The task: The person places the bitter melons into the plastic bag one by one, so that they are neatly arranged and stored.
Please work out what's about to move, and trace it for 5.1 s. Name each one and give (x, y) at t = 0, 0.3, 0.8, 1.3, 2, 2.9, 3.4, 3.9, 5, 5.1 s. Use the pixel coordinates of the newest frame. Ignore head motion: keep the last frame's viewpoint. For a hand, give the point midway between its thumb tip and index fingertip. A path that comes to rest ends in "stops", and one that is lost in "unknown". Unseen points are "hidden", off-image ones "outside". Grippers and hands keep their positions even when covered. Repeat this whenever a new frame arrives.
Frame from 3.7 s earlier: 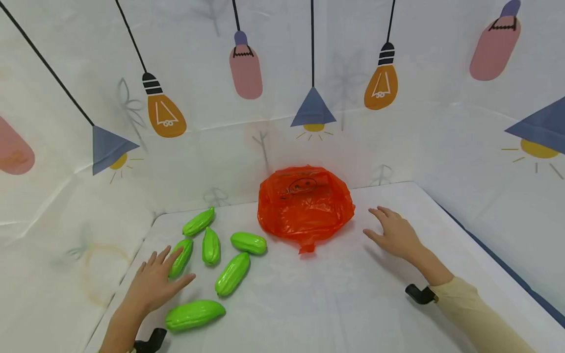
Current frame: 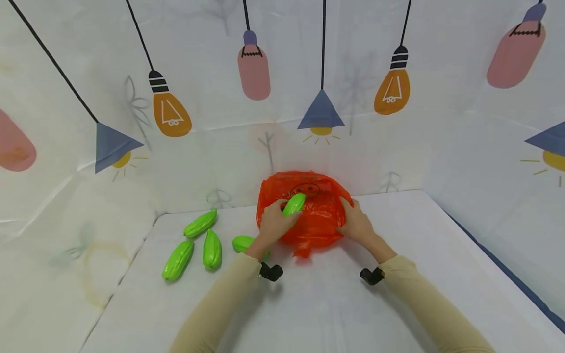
green bitter melon: (293, 206) (280, 205) (285, 204) (278, 209) (278, 214) stops
left hand: (295, 208) (283, 206) (287, 206) (280, 206) (279, 211) (280, 206) (277, 203) (260, 229) (231, 283) (232, 283)

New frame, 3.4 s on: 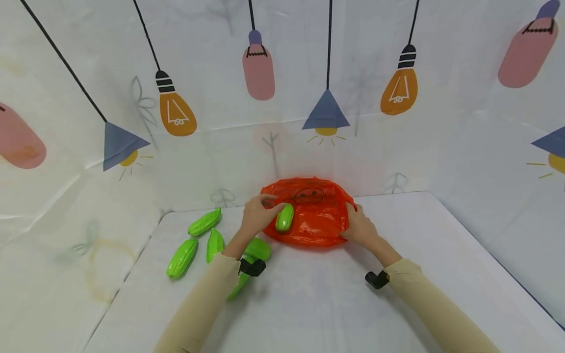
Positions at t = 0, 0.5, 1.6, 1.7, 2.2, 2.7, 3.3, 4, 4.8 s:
green bitter melon: (238, 282) (238, 282) (236, 276) (236, 276) (236, 276) (239, 276) (264, 261) (279, 241) (296, 226)
left hand: (281, 204) (263, 229) (234, 282) (235, 282) (235, 282) (237, 282) (263, 267) (280, 247) (298, 227)

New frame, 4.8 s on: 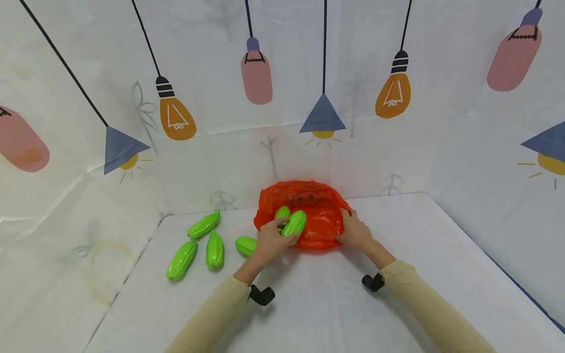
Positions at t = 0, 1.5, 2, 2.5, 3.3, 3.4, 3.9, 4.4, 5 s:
left hand: (295, 228) (292, 220) (292, 221) (291, 222) (292, 220) (292, 220) (288, 222) (259, 239) (251, 248)
right hand: (340, 224) (338, 225) (338, 225) (336, 225) (336, 224) (336, 223) (340, 216) (340, 214) (338, 210)

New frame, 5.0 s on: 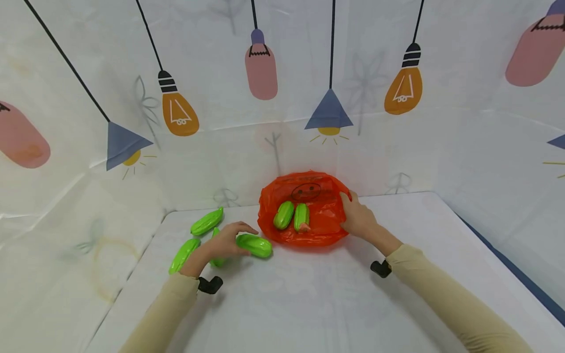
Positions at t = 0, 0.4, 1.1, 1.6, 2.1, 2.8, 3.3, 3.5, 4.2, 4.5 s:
green bitter melon: (254, 245) (254, 245) (253, 246) (259, 242) (286, 217) (304, 202) (310, 203) (311, 203) (313, 208) (314, 210)
left hand: (254, 248) (255, 247) (254, 249) (260, 246) (286, 222) (307, 201) (312, 196) (313, 194) (312, 199) (315, 203)

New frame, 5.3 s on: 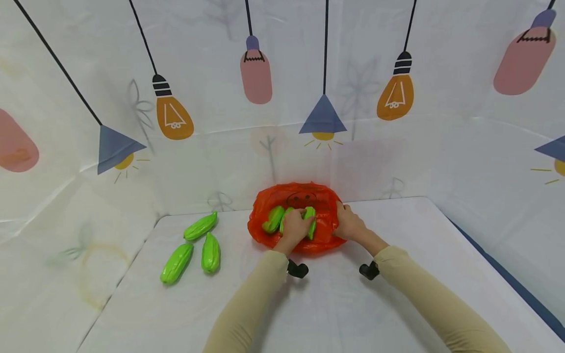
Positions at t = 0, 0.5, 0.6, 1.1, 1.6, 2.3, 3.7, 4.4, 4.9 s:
left hand: (312, 214) (311, 220) (311, 220) (311, 220) (309, 221) (308, 222) (245, 219) (212, 244) (213, 250)

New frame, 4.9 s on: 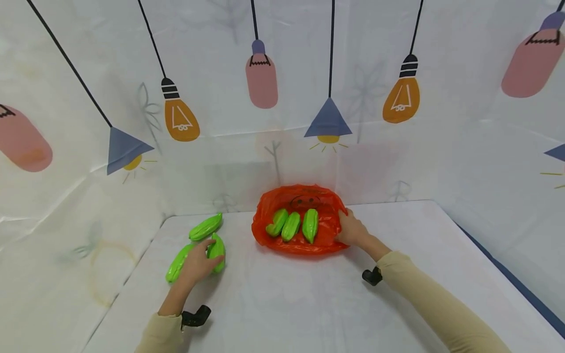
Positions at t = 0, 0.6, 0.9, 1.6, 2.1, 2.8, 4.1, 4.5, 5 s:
green bitter melon: (216, 253) (222, 249) (230, 242) (269, 228) (293, 225) (314, 224) (323, 221) stops
left hand: (217, 251) (223, 247) (231, 240) (274, 228) (299, 224) (320, 223) (328, 223) (326, 225) (327, 231)

